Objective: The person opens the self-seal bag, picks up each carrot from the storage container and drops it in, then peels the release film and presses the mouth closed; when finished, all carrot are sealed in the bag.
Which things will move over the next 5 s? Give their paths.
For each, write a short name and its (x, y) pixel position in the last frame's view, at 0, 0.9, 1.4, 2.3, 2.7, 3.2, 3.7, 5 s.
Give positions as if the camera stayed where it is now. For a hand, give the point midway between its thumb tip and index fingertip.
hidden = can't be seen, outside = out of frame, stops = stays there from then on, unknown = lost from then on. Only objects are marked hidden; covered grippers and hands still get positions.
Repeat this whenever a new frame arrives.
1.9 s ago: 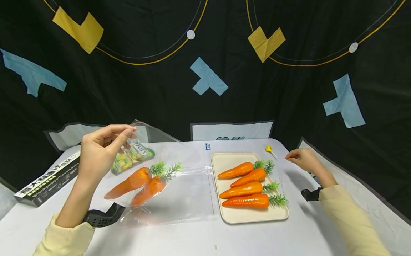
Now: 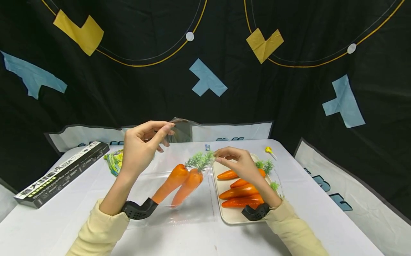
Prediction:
clear bag with two carrots: (180, 173) (183, 175) (184, 182) (183, 187) (182, 187) (182, 186) (181, 187) (149, 180)
left hand: (167, 128) (146, 142) (148, 152) (144, 156) (143, 155) (150, 154) (150, 157) (104, 150)
right hand: (212, 157) (216, 155) (215, 154) (218, 162) (217, 163) (214, 162) (211, 162) (175, 150)

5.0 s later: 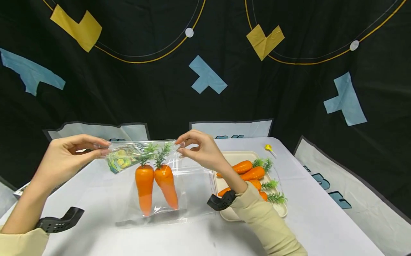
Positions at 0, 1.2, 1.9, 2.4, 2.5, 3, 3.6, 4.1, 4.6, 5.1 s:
clear bag with two carrots: (148, 178) (55, 206) (57, 213) stops
clear self-seal bag: (173, 196) (173, 196) (173, 196) (173, 196) (173, 196) (173, 196) (173, 196) (173, 196) (167, 196) (165, 198)
left hand: (103, 148) (42, 153) (60, 164) (58, 168) (58, 168) (74, 160) (145, 165) (184, 180) (184, 189) (185, 192)
right hand: (173, 147) (102, 171) (107, 183) (104, 187) (106, 187) (136, 188) (185, 178) (204, 170) (205, 171) (201, 181)

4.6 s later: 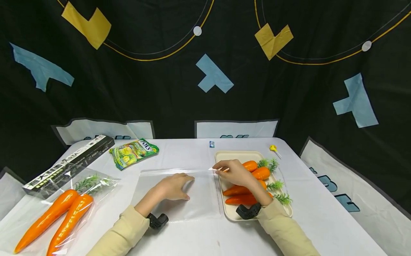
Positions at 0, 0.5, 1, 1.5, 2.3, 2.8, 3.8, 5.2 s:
orange toy carrot: (248, 166) (248, 166) (248, 166) (248, 166) (248, 166) (248, 166) (244, 169) (244, 153)
left hand: (189, 187) (190, 190) (187, 183) (190, 176) (185, 165) stops
right hand: (210, 170) (206, 180) (202, 179) (203, 172) (207, 174) (225, 159) (244, 162) (245, 150)

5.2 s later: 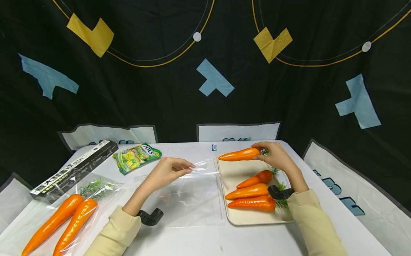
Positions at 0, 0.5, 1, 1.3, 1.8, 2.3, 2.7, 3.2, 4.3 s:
orange toy carrot: (243, 155) (237, 161) (223, 171) (215, 178) (209, 186) (208, 187) (205, 187) (203, 188) (200, 189)
right hand: (247, 152) (242, 158) (229, 167) (221, 173) (214, 180) (214, 180) (225, 178) (225, 179) (220, 179)

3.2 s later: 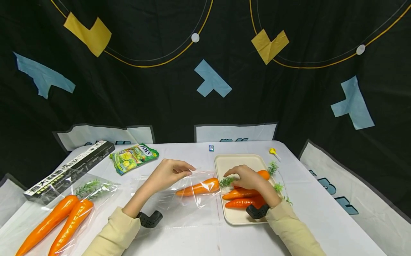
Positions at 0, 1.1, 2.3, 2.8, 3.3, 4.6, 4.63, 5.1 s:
orange toy carrot: (201, 188) (197, 190) (179, 192) stops
orange toy carrot: (263, 176) (263, 176) (263, 176) (263, 176) (263, 176) (254, 179) (254, 179) (252, 169)
right hand: (222, 179) (218, 179) (200, 180) (202, 181) (221, 174) (255, 174) (255, 173) (255, 167)

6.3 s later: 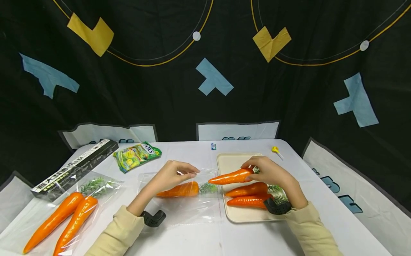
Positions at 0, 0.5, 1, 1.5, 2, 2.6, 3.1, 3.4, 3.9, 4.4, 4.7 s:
orange toy carrot: (234, 177) (220, 187) (207, 194) (201, 200) (202, 199) (200, 200) (190, 201) (184, 203) (180, 205) stops
right hand: (238, 174) (224, 183) (212, 189) (207, 192) (219, 178) (220, 178) (213, 181) (209, 186) (209, 187) (216, 198) (215, 199)

